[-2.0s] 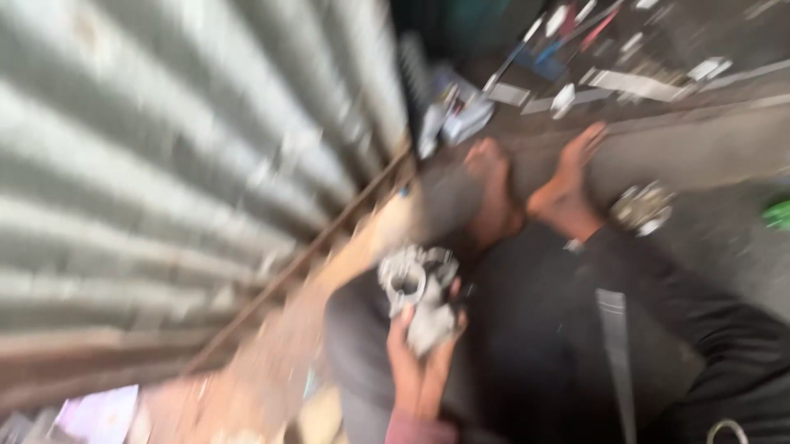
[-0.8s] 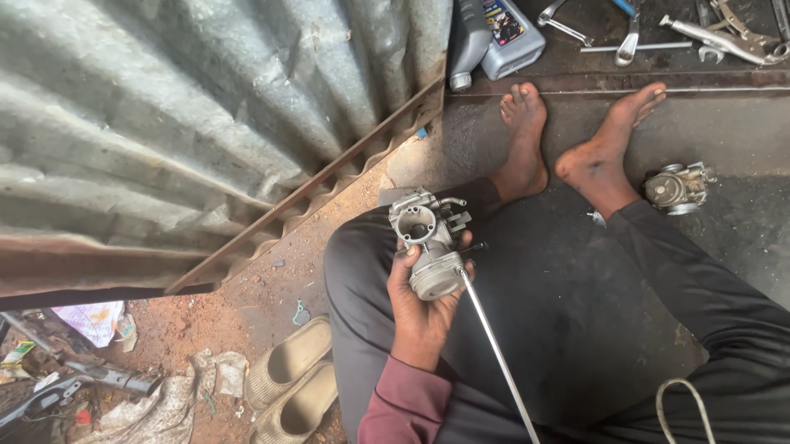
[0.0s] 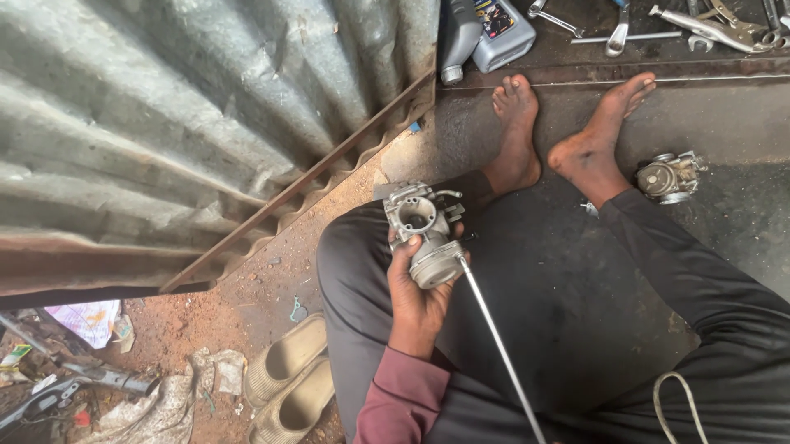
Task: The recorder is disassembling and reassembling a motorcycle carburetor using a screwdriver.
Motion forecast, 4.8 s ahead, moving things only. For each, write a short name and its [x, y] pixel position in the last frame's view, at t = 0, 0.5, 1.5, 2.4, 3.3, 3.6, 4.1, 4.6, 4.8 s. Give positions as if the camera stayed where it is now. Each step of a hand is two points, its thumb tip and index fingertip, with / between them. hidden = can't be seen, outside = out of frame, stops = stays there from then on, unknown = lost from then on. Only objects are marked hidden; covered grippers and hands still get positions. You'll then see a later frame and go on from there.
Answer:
silver carburetor: [425, 234] [424, 233] [427, 220] [516, 155] [486, 147] [484, 147] [489, 145] [494, 144] [500, 146]
long screwdriver with green handle: [505, 353] [509, 355] [517, 346] [533, 298] [534, 285] [531, 282] [531, 285] [535, 303] [540, 307]
left hand: [414, 238]/[409, 211] [416, 239]/[414, 206] [435, 231]/[393, 189] [519, 178]/[480, 115] [479, 148]/[483, 123] [472, 151]/[486, 127] [475, 149]/[495, 128] [492, 157]/[473, 111] [501, 165]/[469, 108]
right hand: [645, 81]/[644, 90] [550, 128]/[641, 92] [552, 131]/[638, 94] [525, 298]/[538, 303] [539, 289]/[523, 266] [537, 287]/[519, 262] [535, 289]/[520, 262] [530, 296]/[525, 289] [528, 296]/[539, 298]

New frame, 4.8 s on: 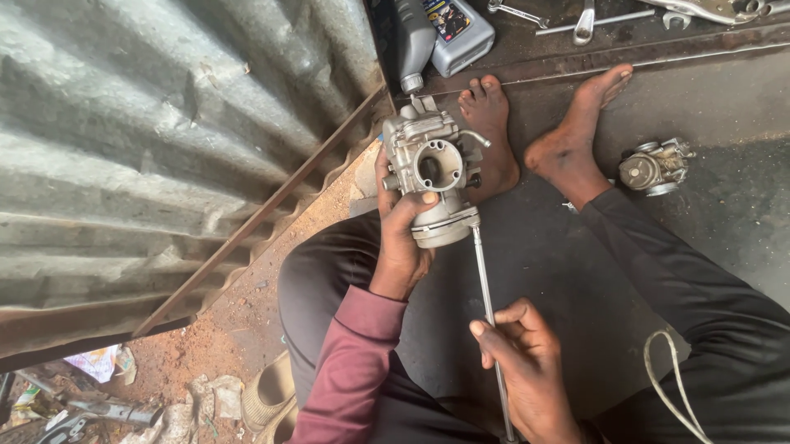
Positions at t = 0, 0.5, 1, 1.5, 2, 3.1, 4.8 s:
silver carburetor: [431, 174] [434, 178] [429, 145] [424, 148] [420, 152] [425, 152] [443, 156]
long screwdriver with green handle: [492, 339] [490, 341] [485, 304] [487, 295] [457, 310] [497, 300] hidden
left hand: [428, 199]/[397, 133] [429, 199]/[412, 133] [427, 163]/[397, 105] [428, 168]/[389, 116] [424, 170]/[390, 116] [427, 174]/[391, 115] [449, 175]/[407, 121]
right hand: [480, 329]/[492, 329] [494, 314]/[476, 321] [487, 255]/[464, 263] [478, 251]/[461, 259] [566, 90]/[552, 94] [482, 252]/[473, 258] unknown

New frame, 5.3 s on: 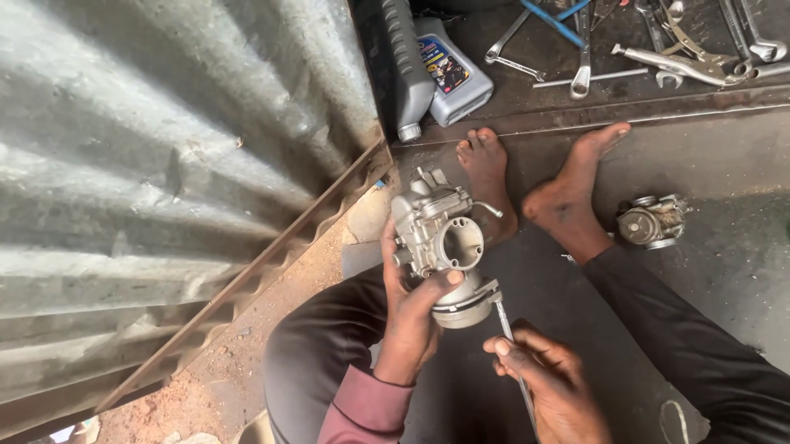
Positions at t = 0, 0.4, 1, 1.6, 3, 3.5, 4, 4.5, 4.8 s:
long screwdriver with green handle: [525, 392] [530, 398] [537, 410] [541, 412] [503, 396] [504, 417] [513, 410] [518, 404] [518, 414]
left hand: [456, 277]/[406, 206] [452, 284]/[406, 211] [451, 291]/[401, 213] [442, 294]/[399, 213] [442, 268]/[398, 218] [456, 275]/[396, 221] [450, 271]/[399, 218] stops
right hand: [504, 346]/[488, 349] [521, 353]/[500, 362] [518, 358]/[502, 374] [514, 366]/[504, 370] [466, 367]/[465, 349] [475, 368]/[455, 377] [468, 373]/[486, 381] [474, 371]/[489, 371] [477, 372]/[469, 381]

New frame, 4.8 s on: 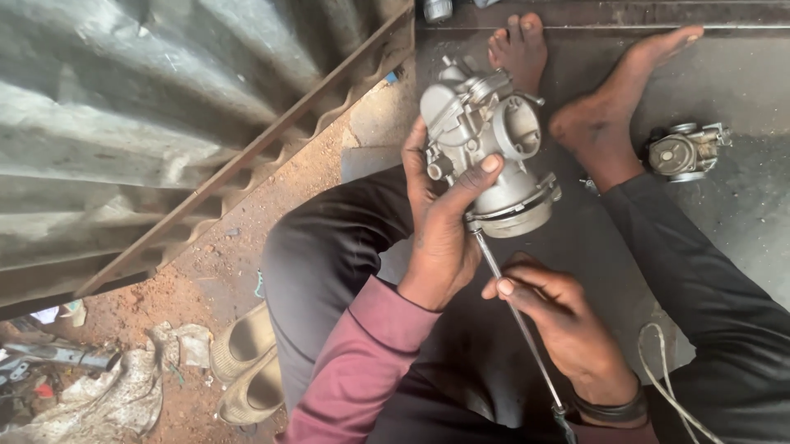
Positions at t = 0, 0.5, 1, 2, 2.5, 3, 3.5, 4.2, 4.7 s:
silver carburetor: [489, 150] [487, 149] [484, 153] [485, 153] [464, 146] [506, 181] [514, 183] [514, 185] [507, 184]
long screwdriver with green handle: [523, 331] [518, 329] [519, 331] [520, 326] [507, 275] [579, 305] [579, 305] hidden hidden
left hand: [492, 167]/[435, 110] [486, 166]/[430, 110] [488, 166]/[430, 111] [482, 168]/[428, 117] [459, 151]/[415, 109] [514, 186]/[475, 155] [516, 207]/[479, 176] [450, 191]/[507, 164] [431, 183]/[497, 135]
right hand: [500, 287]/[489, 295] [488, 290]/[471, 292] [494, 294]/[486, 287] [503, 288]/[494, 285] [511, 267]/[521, 246] [523, 253]/[521, 254] [524, 256]/[520, 251] [545, 233]/[552, 225] [528, 251]/[534, 243]

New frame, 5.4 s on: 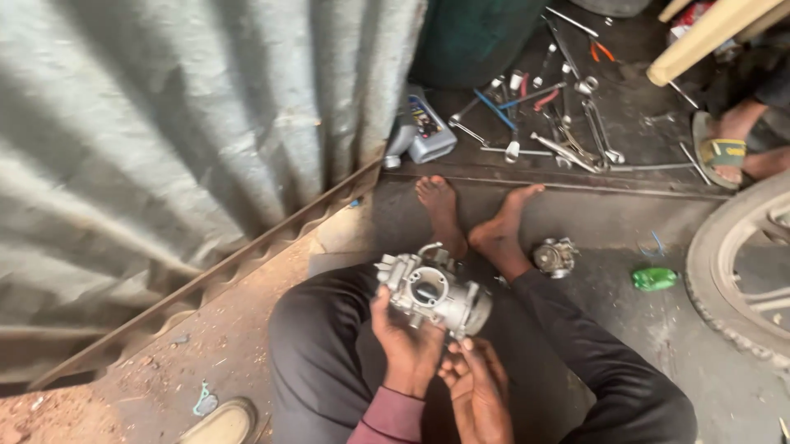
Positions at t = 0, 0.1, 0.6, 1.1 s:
silver carburetor: [433, 291] [437, 289] [440, 283] [450, 285]
left hand: [386, 287]/[408, 263] [387, 287]/[410, 264] [407, 283]/[421, 259] [416, 283]/[426, 261]
right hand: [499, 292]/[499, 285] [505, 226]/[509, 217] [477, 331]/[470, 331] [481, 332]/[478, 334]

